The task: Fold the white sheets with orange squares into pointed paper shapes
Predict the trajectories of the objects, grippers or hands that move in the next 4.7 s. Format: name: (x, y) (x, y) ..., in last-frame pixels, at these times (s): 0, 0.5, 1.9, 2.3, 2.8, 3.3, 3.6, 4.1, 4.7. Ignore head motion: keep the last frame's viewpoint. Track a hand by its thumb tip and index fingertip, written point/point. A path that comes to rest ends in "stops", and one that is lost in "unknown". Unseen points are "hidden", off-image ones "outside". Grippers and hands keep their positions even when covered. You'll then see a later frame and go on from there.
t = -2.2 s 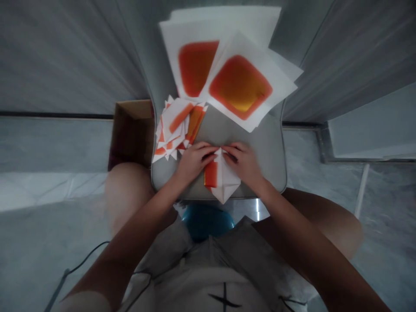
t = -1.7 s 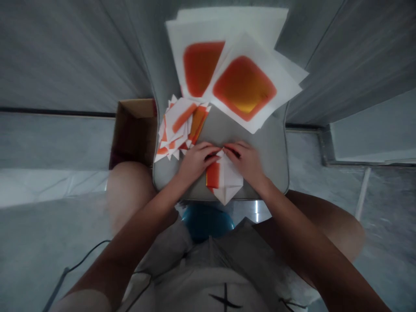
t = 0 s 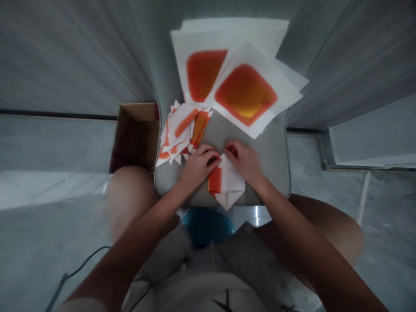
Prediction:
right hand: (225, 148)/(225, 150) (228, 147)/(225, 149) (225, 148)/(226, 149) (223, 152)/(225, 150) (224, 154)/(224, 149) (224, 154)/(223, 148) (224, 154)/(223, 148) (224, 154)/(224, 149) (230, 163)/(234, 162)

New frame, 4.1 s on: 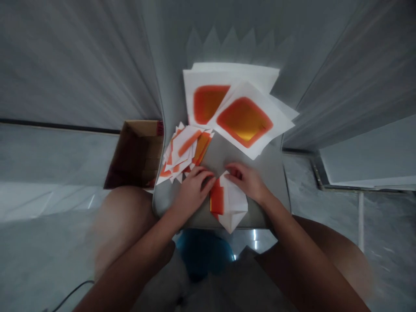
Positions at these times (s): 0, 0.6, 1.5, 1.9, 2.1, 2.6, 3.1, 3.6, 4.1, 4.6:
white and orange paper being folded: (228, 201) (229, 203) (218, 186) (222, 176) (223, 176) (233, 176) (232, 175) (234, 181) (228, 195) (224, 195)
left hand: (214, 179)/(215, 176) (222, 182)/(218, 182) (231, 161)/(225, 166) (232, 147)/(227, 152) (231, 149)/(227, 152) (229, 149)/(223, 156) (226, 148)/(221, 152) (211, 165)/(211, 161) (205, 200)/(208, 190) (206, 208)/(212, 200)
right hand: (226, 174)/(225, 168) (231, 183)/(235, 182) (226, 167)/(231, 171) (226, 154)/(228, 161) (226, 156)/(230, 164) (237, 161)/(238, 169) (240, 156)/(237, 160) (263, 192)/(257, 180) (244, 213)/(238, 195) (243, 204)/(238, 189)

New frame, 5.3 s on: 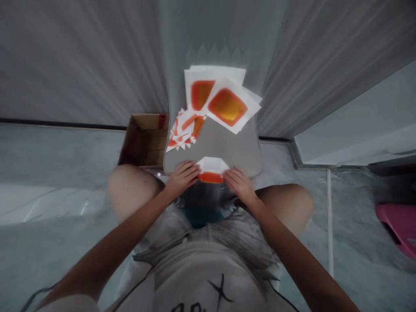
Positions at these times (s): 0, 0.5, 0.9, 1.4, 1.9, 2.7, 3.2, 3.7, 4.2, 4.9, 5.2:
white and orange paper being folded: (212, 171) (211, 165) (211, 167) (210, 168) (211, 170) (212, 188) (209, 193) (222, 182) (220, 178) (217, 174) (219, 173)
left hand: (196, 178)/(202, 172) (198, 164)/(199, 164) (196, 164)/(196, 163) (198, 167)/(199, 163) (202, 182)/(210, 169) (198, 188)/(201, 187) (207, 192)/(206, 200) (222, 180)/(221, 187) (218, 182)/(216, 192) (214, 186)/(213, 195) (215, 189)/(212, 199)
right hand: (225, 180)/(220, 176) (226, 167)/(223, 165) (224, 168)/(221, 163) (225, 171)/(220, 163) (217, 177)/(215, 164) (227, 186)/(225, 189) (220, 184)/(218, 191) (231, 177)/(232, 189) (224, 180)/(226, 192) (219, 182)/(217, 192) (220, 182)/(218, 193)

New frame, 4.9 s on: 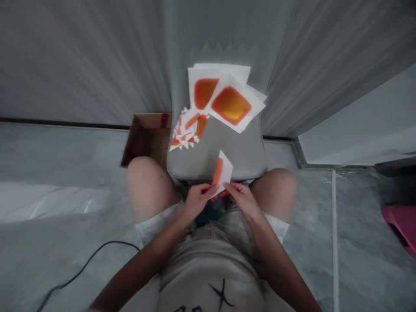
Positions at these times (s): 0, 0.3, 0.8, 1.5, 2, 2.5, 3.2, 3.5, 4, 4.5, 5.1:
white and orange paper being folded: (222, 173) (224, 172) (215, 187) (212, 196) (209, 198) (210, 199) (217, 189) (216, 185) (216, 179) (221, 174) (220, 173)
left hand: (220, 185)/(218, 194) (220, 188)/(216, 198) (213, 176)/(215, 181) (212, 173)/(216, 174) (212, 172)/(213, 175) (207, 170)/(211, 171) (217, 186)/(218, 192) (214, 186)/(215, 192) (214, 187)/(211, 200) (217, 187)/(216, 198) (215, 183)/(214, 195)
right hand: (224, 181)/(221, 191) (226, 181)/(223, 192) (217, 197)/(217, 208) (220, 183)/(217, 189) (217, 184)/(213, 188) (215, 184)/(212, 189) (226, 178)/(223, 181) (221, 183)/(220, 188) (220, 185)/(218, 191) (223, 179)/(223, 190) (218, 181)/(219, 191)

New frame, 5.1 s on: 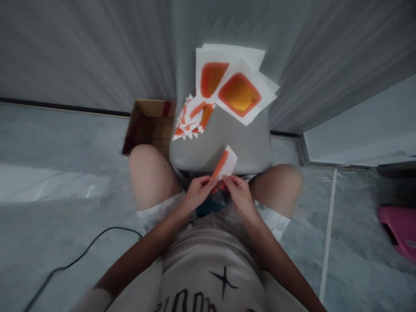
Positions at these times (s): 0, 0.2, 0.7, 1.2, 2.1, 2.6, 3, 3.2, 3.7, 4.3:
white and orange paper being folded: (224, 166) (224, 164) (225, 167) (221, 170) (221, 173) (218, 174) (215, 174) (213, 175) (211, 182) (211, 180)
left hand: (219, 176)/(217, 188) (219, 177)/(216, 187) (218, 176)/(216, 186) (210, 178)/(213, 185) (211, 178)/(212, 184) (212, 179)/(211, 189) (208, 179)/(206, 190) (207, 180)/(206, 190) (200, 176)/(203, 181) (191, 172)/(197, 170)
right hand: (222, 174)/(222, 184) (222, 174)/(221, 184) (225, 173)/(220, 184) (224, 177)/(217, 187) (227, 176)/(223, 185) (226, 177)/(221, 186) (224, 177)/(219, 187) (225, 176)/(222, 187) (225, 176)/(229, 191) (230, 174)/(235, 190)

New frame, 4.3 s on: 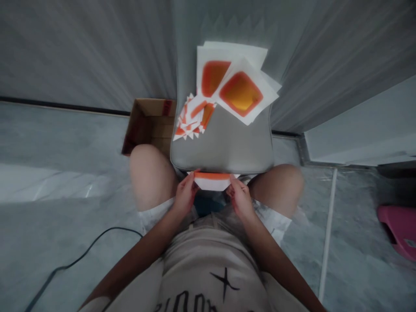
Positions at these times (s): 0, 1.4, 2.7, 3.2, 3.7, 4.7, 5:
white and orange paper being folded: (213, 180) (214, 179) (202, 116) (197, 112) hidden hidden hidden
stack of folded white and orange papers: (191, 117) (191, 117) (191, 117) (193, 119) (197, 127) (223, 155) (231, 152)
folded paper with gold face: (207, 114) (207, 114) hidden hidden hidden (194, 114) (207, 124)
left hand: (193, 172)/(198, 170) (200, 187)/(196, 199) (189, 124)/(194, 115) (186, 120)/(183, 110) (194, 128)/(190, 119) (197, 118)/(187, 112) (207, 129)/(200, 122)
right hand: (232, 174)/(236, 190) (226, 166)/(220, 175) (204, 107)/(208, 109) unknown

